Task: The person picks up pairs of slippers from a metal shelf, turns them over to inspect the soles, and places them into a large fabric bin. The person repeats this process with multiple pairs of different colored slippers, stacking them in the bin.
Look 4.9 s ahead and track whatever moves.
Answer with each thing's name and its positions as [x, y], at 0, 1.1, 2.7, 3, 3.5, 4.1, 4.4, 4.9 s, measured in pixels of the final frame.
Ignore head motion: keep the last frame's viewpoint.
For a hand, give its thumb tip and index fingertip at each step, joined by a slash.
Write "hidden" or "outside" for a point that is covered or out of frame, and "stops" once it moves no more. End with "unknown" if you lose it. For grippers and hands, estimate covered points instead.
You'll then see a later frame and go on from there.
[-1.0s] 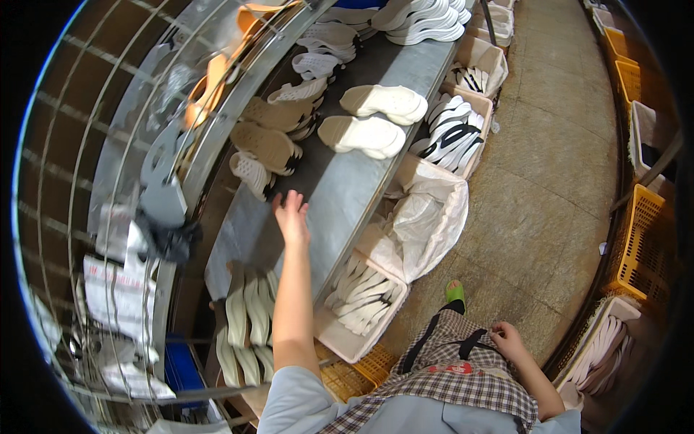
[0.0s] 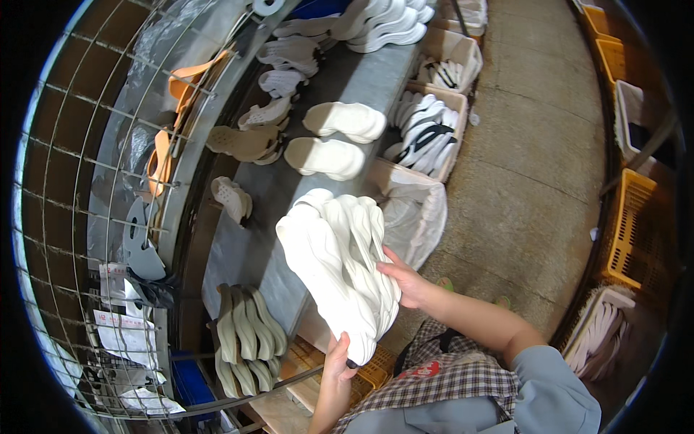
stack of white soles with black treads: [339, 271] [498, 293] [488, 262] [503, 258] [518, 271] [515, 293] [515, 303] [462, 293]
white sole with black tread: hidden hidden hidden hidden hidden hidden [440, 284] [397, 286]
left hand: [340, 330]/[343, 313] [465, 255]/[478, 253] [436, 250]/[449, 236] [438, 253]/[449, 233] [452, 262]/[471, 249] [446, 273]/[469, 263] [437, 288]/[462, 279] [433, 247]/[454, 237]
right hand: [378, 267]/[377, 249] [536, 278]/[503, 276] [535, 308]/[533, 261] [531, 322]/[538, 256] [529, 302]/[545, 241] [566, 286]/[543, 267] [562, 308]/[537, 275] [512, 353]/[511, 289]

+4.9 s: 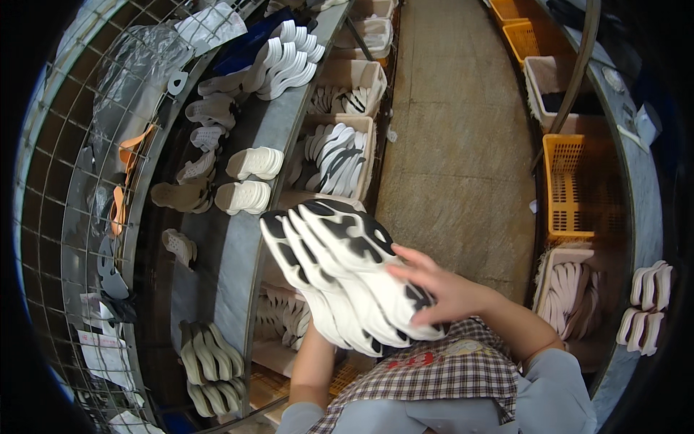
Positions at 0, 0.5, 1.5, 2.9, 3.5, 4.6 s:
stack of white soles with black treads: [347, 277] [330, 275] [397, 254] [409, 249] [377, 255] hidden
white sole with black tread: [307, 288] [273, 266] [321, 283] [300, 273] hidden hidden
stack of cream-white soles: [243, 196] [243, 196] [243, 196] [243, 196] [243, 196] [373, 281]
left hand: [327, 248]/[350, 238] [325, 247]/[352, 229] [319, 270]/[350, 244] [300, 273]/[322, 264] [325, 265]/[312, 237] [337, 294]/[338, 276]
right hand: [410, 321]/[391, 265] [382, 335]/[365, 269] [452, 265]/[408, 246] [447, 259]/[414, 242] [378, 265]/[373, 265] [399, 287]/[392, 256]

